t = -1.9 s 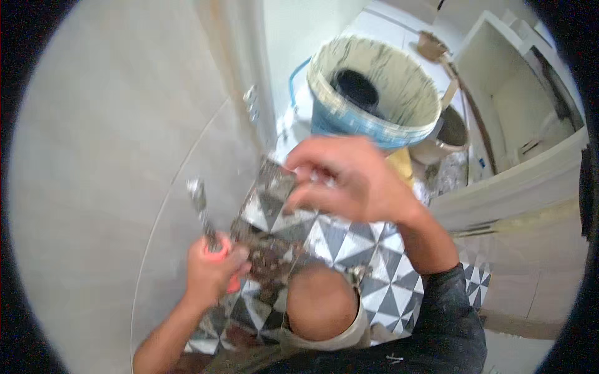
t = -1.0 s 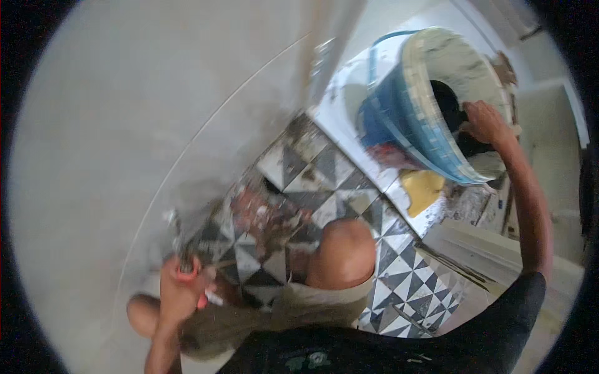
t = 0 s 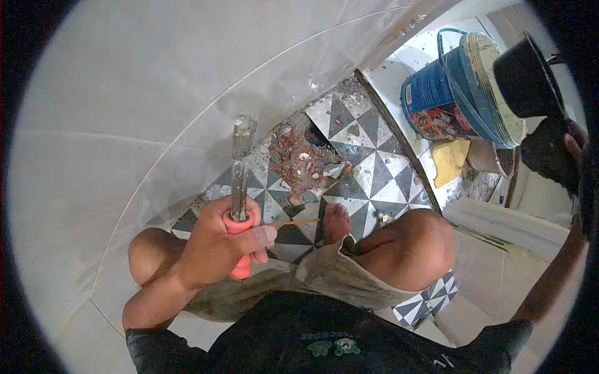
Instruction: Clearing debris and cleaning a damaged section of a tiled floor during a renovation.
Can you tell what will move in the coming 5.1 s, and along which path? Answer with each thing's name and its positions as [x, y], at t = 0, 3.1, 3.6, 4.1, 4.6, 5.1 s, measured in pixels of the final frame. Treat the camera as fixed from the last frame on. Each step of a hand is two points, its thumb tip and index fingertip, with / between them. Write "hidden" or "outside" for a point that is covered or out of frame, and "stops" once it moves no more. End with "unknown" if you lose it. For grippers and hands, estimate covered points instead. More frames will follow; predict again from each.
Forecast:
steel chisel with orange grip: [241, 198] [268, 188] [304, 182] [251, 197] [235, 233] [225, 238]
thin wooden stick: [292, 223] [297, 205] [330, 194] [368, 161] hidden hidden
left hand: [273, 231]/[255, 231] [288, 209]/[279, 205] [314, 200]/[310, 195] [274, 221]/[264, 215] [263, 256]/[250, 254] [251, 261]/[242, 259]
right hand: [564, 135]/[560, 124] [475, 113]/[473, 103] [350, 198]/[345, 195] [384, 175]/[384, 172] [338, 151]/[339, 152] [332, 148]/[335, 150]

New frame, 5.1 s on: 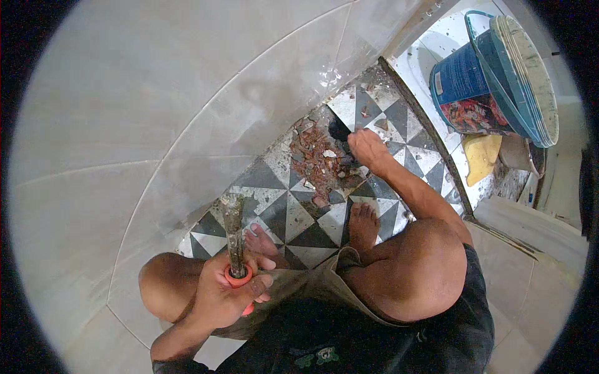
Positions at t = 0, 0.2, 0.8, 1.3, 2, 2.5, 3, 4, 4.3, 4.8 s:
steel chisel with orange grip: [237, 257] [238, 259] [242, 250] [249, 249] [262, 218] [392, 110] [499, 75] [488, 53] [432, 73] [265, 176]
thin wooden stick: hidden hidden hidden hidden [431, 168] [477, 193] hidden hidden hidden hidden
large blue paint bucket: [491, 84] [491, 84] [491, 84] [491, 84] [491, 84] [491, 84] [491, 84] [495, 82] [492, 69] [492, 69]
left hand: [266, 280]/[255, 278] [267, 280]/[255, 278] [273, 274]/[261, 272] [280, 271]/[267, 270] [286, 240]/[279, 239] [407, 144]/[397, 137] [524, 88]/[512, 87] [502, 29]/[487, 26] [453, 89]/[436, 96] [286, 202]/[263, 197]
right hand: [354, 144]/[357, 145] [351, 140]/[355, 141] [351, 135]/[352, 134] [353, 139]/[353, 138] [447, 212]/[445, 205] [471, 213]/[471, 209] [456, 201]/[465, 201] [446, 188]/[447, 184] [479, 189]/[482, 185] [428, 236]/[442, 265]

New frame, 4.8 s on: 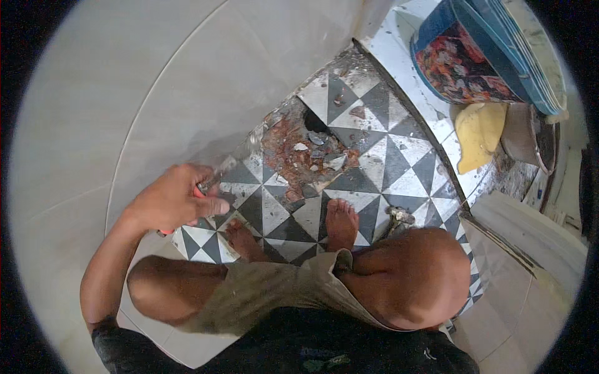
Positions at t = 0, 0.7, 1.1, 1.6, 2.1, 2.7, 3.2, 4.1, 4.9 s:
steel chisel with orange grip: [208, 183] [201, 209] [215, 208] [220, 202] [237, 201] [477, 146] [502, 115] [504, 119] [381, 154]
rectangular steel trowel with wooden handle: [549, 122] [539, 127] [551, 129] [554, 153] [526, 151] [514, 154] [513, 150] [524, 186] [402, 160]
small brown mortar pail: [528, 137] [528, 137] [528, 137] [543, 145] [537, 144] [537, 144] [540, 142] [543, 150] [530, 142]
left hand: [227, 207]/[208, 203] [204, 223]/[200, 217] [220, 231]/[215, 231] [216, 216]/[212, 214] [238, 205]/[230, 213] [484, 167]/[477, 160] [513, 118]/[508, 121] [513, 120]/[508, 123] [383, 165]/[362, 156]
right hand: [401, 244]/[414, 279] [565, 119]/[570, 116] [561, 117]/[566, 120] [567, 159]/[571, 173] [487, 179]/[503, 185] [476, 180]/[485, 186] [478, 178]/[488, 183] [481, 213]/[481, 201] [396, 209]/[402, 199]

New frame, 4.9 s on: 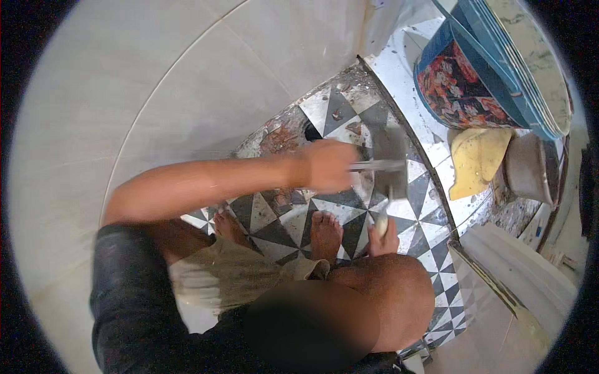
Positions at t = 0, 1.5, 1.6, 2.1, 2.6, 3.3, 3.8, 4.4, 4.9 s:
steel chisel with orange grip: [358, 167] [193, 257] [187, 255] [190, 261] [193, 251] [196, 258] [195, 262] [190, 257] [190, 255]
rectangular steel trowel with wooden handle: [389, 180] [397, 175] [371, 176] [325, 156] [317, 136] [300, 173] [323, 227] [328, 154] [301, 163]
left hand: [357, 178]/[340, 168] [224, 287]/[227, 281] [221, 281]/[224, 276] [220, 289]/[222, 283] [222, 274]/[223, 270] [224, 286]/[225, 281] [221, 290]/[224, 284] [220, 284]/[221, 278] [220, 279]/[221, 272]
right hand: [376, 227]/[385, 218] [397, 232]/[409, 224] [366, 228]/[377, 222] [330, 216]/[347, 208] [323, 188]/[339, 181] [317, 221]/[328, 212] [299, 265]/[307, 262] [328, 208]/[340, 204] [316, 211]/[328, 207]

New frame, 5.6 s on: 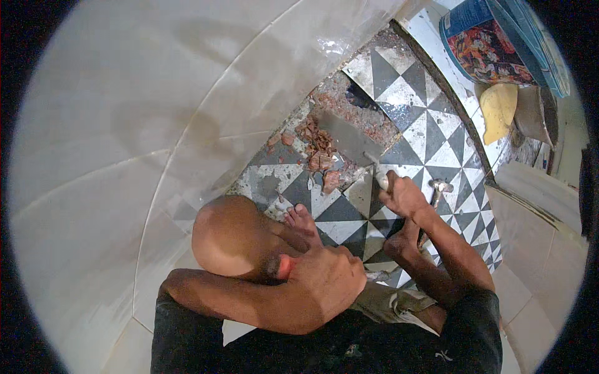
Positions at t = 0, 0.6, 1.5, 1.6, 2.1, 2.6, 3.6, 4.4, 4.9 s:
rectangular steel trowel with wooden handle: [354, 144] [373, 190] [377, 179] [383, 182] [385, 182] [370, 185] [368, 183] [371, 180] [365, 192]
left hand: [340, 274]/[336, 266] [326, 288]/[326, 273] [338, 285]/[334, 268] [340, 289]/[336, 273] [265, 275]/[307, 244] [332, 287]/[334, 270] [339, 291]/[337, 280] [248, 239]/[315, 223] [251, 245]/[330, 228]
right hand: [382, 194]/[391, 185] [401, 234]/[408, 213] [410, 228]/[416, 199] [408, 227]/[414, 200] [401, 229]/[407, 207] [390, 231]/[396, 214] [397, 226]/[405, 215] [394, 235]/[400, 213] [394, 238]/[404, 209]

